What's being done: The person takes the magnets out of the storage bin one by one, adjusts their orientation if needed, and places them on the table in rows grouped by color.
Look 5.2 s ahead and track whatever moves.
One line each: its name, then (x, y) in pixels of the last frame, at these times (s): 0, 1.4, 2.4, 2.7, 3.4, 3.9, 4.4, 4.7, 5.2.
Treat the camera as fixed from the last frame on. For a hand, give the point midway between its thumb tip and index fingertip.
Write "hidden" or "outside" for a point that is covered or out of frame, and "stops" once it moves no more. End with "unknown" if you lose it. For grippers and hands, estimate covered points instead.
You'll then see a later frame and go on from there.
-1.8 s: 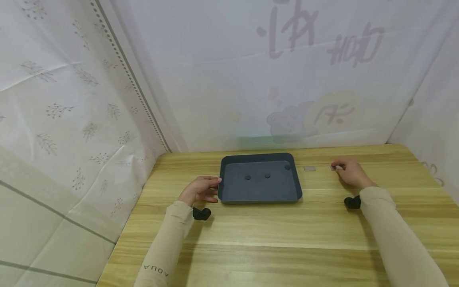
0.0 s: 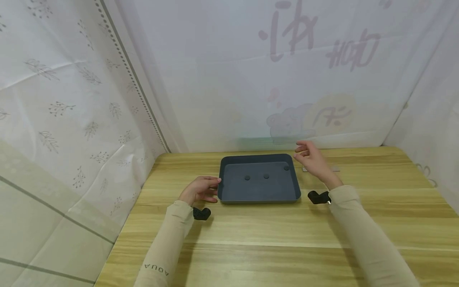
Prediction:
right hand: (290, 149) (262, 169) (261, 177) (261, 177) (261, 178) stops

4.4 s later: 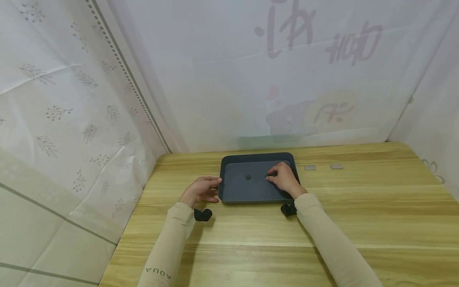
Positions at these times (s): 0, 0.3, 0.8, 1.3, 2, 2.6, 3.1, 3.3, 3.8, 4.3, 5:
dark round magnet: (269, 175) (268, 176) (269, 178) (269, 177) (269, 174) (269, 171) (267, 169) (267, 169) (270, 166) (273, 164) (282, 161)
right hand: (262, 177) (263, 178) (263, 179) (263, 180) (262, 176) (262, 172) (261, 170) (261, 170) (264, 168) (268, 166) (276, 163)

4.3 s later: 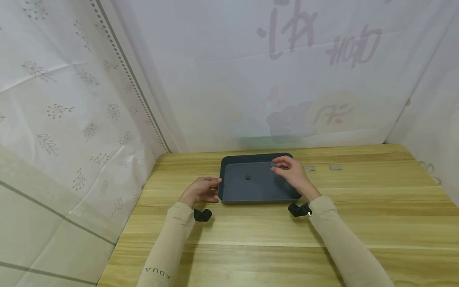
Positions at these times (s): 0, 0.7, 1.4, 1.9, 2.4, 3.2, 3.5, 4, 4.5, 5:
dark round magnet: (273, 164) (282, 161) (293, 159) (301, 160) (307, 162) (310, 165) (309, 168) (309, 171) (309, 174) (310, 176)
right hand: (268, 166) (276, 163) (286, 160) (294, 162) (300, 164) (305, 167) (304, 170) (303, 173) (305, 176) (304, 178)

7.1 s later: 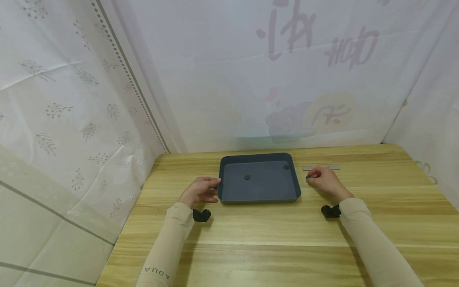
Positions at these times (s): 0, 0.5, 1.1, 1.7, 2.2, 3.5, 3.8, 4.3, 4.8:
right hand: (303, 179) (301, 174) (285, 165) (264, 168) (254, 174) (241, 179) (241, 179) (240, 181) (242, 183)

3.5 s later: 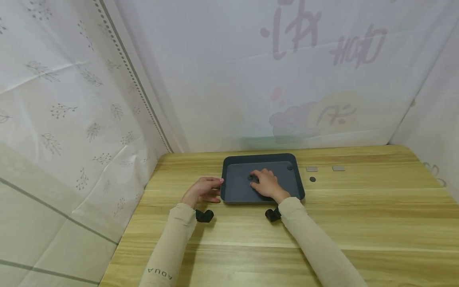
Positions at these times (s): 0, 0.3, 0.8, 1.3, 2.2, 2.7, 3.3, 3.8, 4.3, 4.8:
dark round magnet: (250, 178) (250, 178) (251, 179) (252, 181) (253, 182) (253, 183) (253, 184) (254, 186) (255, 186) (258, 184)
right hand: (244, 180) (244, 180) (243, 181) (245, 183) (245, 184) (245, 185) (246, 186) (247, 188) (248, 189) (250, 185)

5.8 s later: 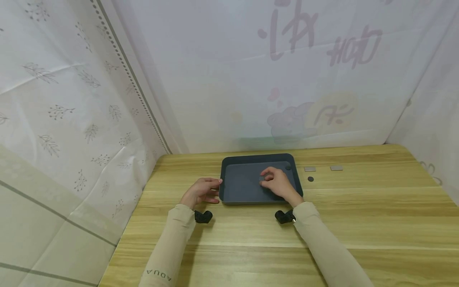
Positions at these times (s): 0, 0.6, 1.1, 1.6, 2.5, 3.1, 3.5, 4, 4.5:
dark round magnet: (263, 179) (265, 176) (270, 173) (277, 169) (293, 162) (307, 161) (313, 162) (321, 164) (324, 167)
right hand: (255, 180) (258, 179) (263, 175) (271, 170) (286, 162) (299, 162) (307, 163) (314, 165) (319, 167)

